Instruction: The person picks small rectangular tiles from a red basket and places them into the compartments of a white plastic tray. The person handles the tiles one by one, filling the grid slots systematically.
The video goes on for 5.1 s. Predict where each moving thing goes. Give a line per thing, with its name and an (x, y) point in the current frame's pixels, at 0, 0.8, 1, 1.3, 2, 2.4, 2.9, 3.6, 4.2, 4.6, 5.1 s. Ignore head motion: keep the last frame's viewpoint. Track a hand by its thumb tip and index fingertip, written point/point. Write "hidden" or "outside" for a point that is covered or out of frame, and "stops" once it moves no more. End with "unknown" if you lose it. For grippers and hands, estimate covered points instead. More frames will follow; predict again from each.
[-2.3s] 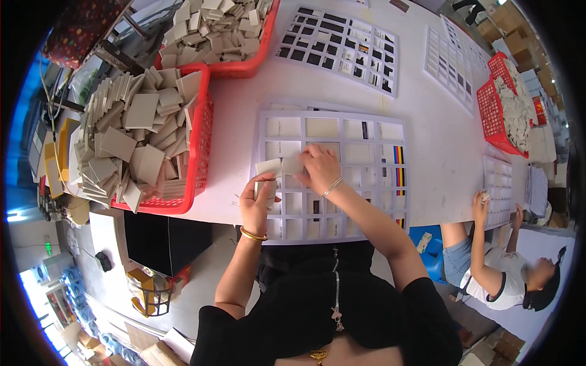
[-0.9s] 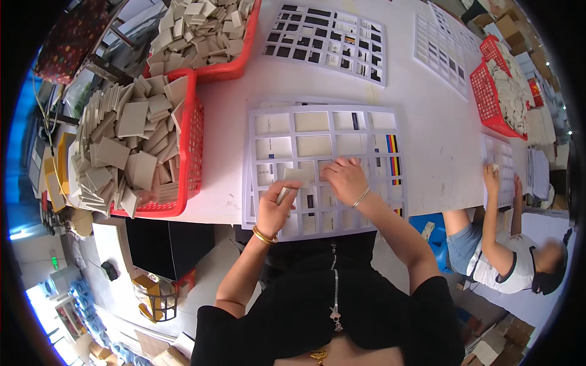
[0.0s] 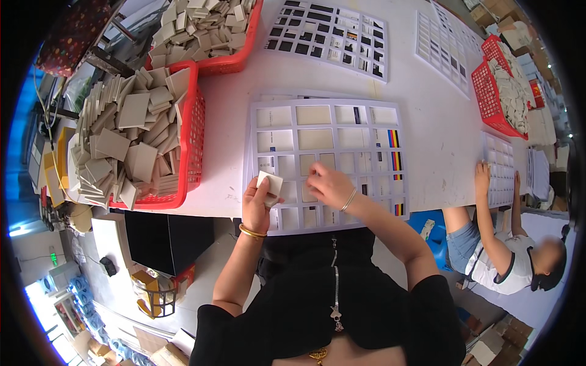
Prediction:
white plastic grid tray: (328, 163) (328, 163) (328, 163) (328, 163) (327, 163) (333, 161) (437, 164) (501, 174) stops
small beige tile: (270, 183) (331, 188) (329, 188) (330, 190) (334, 189) (334, 189) hidden hidden hidden hidden hidden
bunch of small beige tiles: (271, 199) (254, 195) (237, 204) hidden hidden hidden hidden hidden hidden hidden hidden
large beige rectangular tile: hidden hidden hidden hidden hidden hidden hidden hidden (229, 138) (348, 94) (344, 101)
large beige rectangular tile: hidden hidden hidden hidden hidden hidden hidden hidden (198, 158) (286, 130) (312, 129)
left hand: (266, 180)/(269, 178) (244, 173)/(254, 174) (227, 177)/(234, 183) (241, 189)/(241, 192) (257, 194)/(248, 189) (259, 190)/(251, 184) (354, 173)/(359, 161) (164, 156)/(163, 146) (198, 148)/(197, 137) (275, 137)/(270, 119) (301, 126)/(297, 116)
right hand: (312, 188)/(311, 184) (337, 188)/(335, 180) (340, 187)/(339, 182) (337, 186)/(335, 183) (362, 180)/(364, 166) (411, 175)/(414, 170) (498, 180)/(510, 182) (354, 113)/(354, 97) (268, 147)/(269, 118) (356, 103)/(363, 92) (352, 107)/(356, 98)

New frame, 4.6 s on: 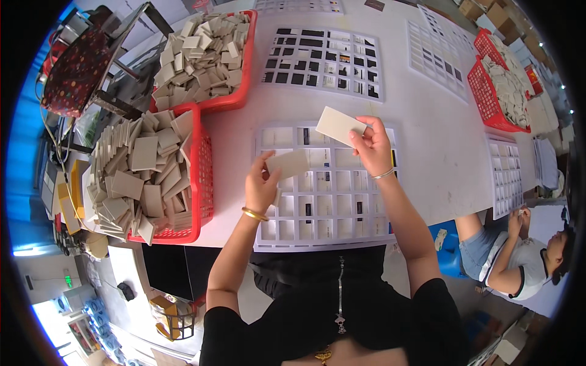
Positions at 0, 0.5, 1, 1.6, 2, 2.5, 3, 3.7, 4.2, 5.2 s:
large beige rectangular tile: (341, 126) (341, 130) (317, 135) (310, 135) (315, 134) stops
large beige rectangular tile: (287, 165) (314, 158) stops
small beige tile: hidden hidden hidden hidden hidden hidden hidden hidden (306, 175) (322, 179)
small beige tile: hidden hidden hidden hidden hidden hidden hidden hidden (290, 175) (303, 180)
left hand: (278, 171)/(272, 154) (303, 157)/(298, 147) (295, 168)/(297, 162) (297, 171)/(298, 169) (237, 68)/(230, 63) (242, 45)/(236, 35) (230, 60)/(222, 50) (301, 153)/(301, 147) (299, 174)/(297, 164) (303, 175)/(298, 173)
right hand: (351, 133)/(357, 120) (349, 134)/(353, 125) (326, 132)/(327, 127) (316, 139)/(315, 137) (315, 156)/(314, 147) (317, 163)/(313, 149) (317, 161)/(314, 148) (297, 168)/(297, 144) (305, 191)/(308, 163) (328, 175)/(326, 170)

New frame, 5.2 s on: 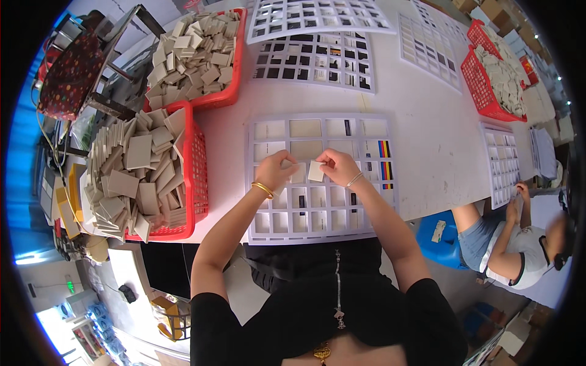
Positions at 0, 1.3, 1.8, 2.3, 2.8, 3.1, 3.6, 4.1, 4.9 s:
white plastic grid tray: (321, 176) (321, 176) (321, 176) (321, 176) (321, 176) (321, 176) (321, 176) (324, 173) (420, 161)
small beige tile: hidden hidden (291, 173) (305, 173) (319, 196) (318, 195) (318, 196) (318, 195) hidden
small beige tile: hidden hidden hidden (289, 173) (299, 198) (299, 195) (300, 195) (299, 196) hidden
left hand: (297, 167)/(292, 166) (291, 173)/(292, 166) (291, 161)/(299, 160) (293, 169)/(296, 164) (295, 195)/(293, 187) (294, 189)/(294, 185) (291, 201)/(294, 198) (251, 196)/(245, 185) (320, 181)/(322, 166)
right hand: (322, 168)/(320, 162) (324, 169)/(324, 169) (319, 176)/(319, 170) (305, 180)/(312, 166) (323, 193)/(325, 187) (322, 193)/(323, 187) (323, 202)/(324, 200) (397, 180)/(408, 171) (497, 174)/(508, 176)

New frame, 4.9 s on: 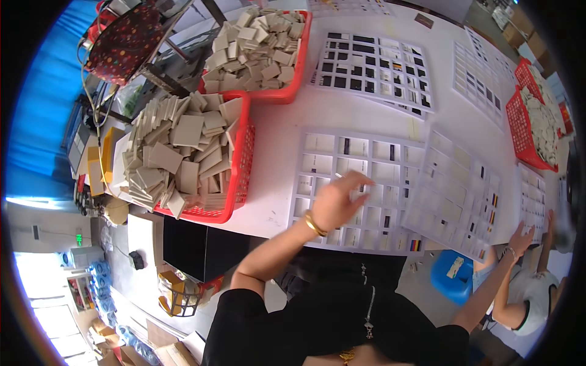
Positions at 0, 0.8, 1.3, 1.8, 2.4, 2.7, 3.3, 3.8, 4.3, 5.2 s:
white plastic grid tray: (455, 195) (532, 214) stops
large beige rectangular tile: (188, 130) (201, 130) (234, 141) (237, 162) (351, 119) (373, 144) (354, 145) stops
large beige rectangular tile: hidden hidden (177, 202) (177, 202) (176, 200) (179, 194) (346, 165) (353, 168) stops
left hand: (365, 195)/(369, 182) (196, 138)/(191, 136) (222, 145)/(226, 148) (148, 242)/(146, 242) (188, 211)/(181, 205) (174, 208)/(165, 202) (332, 163)/(331, 152) (340, 175)/(344, 172) (300, 71)/(293, 67) (288, 80)/(288, 76)
right hand: (523, 222)/(533, 226) (448, 173)/(451, 162) (283, 154)/(289, 133) (255, 154)/(261, 151) (367, 119)/(370, 112) (383, 141)/(388, 137) (363, 147)/(364, 142) (364, 155)/(362, 154) (357, 166)/(355, 157) (354, 170)/(352, 158)

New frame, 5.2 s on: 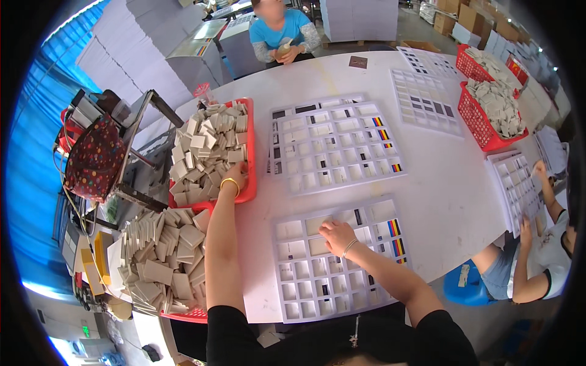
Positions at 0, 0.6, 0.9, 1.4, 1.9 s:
small beige tile: hidden hidden (319, 235) (329, 244) (335, 235)
bunch of small beige tiles: hidden (289, 206) (311, 255) (311, 259) (313, 259)
left hand: (246, 174)/(245, 169) (288, 197)/(286, 196) (313, 249)/(312, 247) (305, 250)/(302, 245) (307, 259)/(305, 254)
right hand: (328, 242)/(323, 232) (324, 215)/(321, 210) (320, 234)/(319, 235) (331, 242)/(325, 239) (336, 237)/(337, 234)

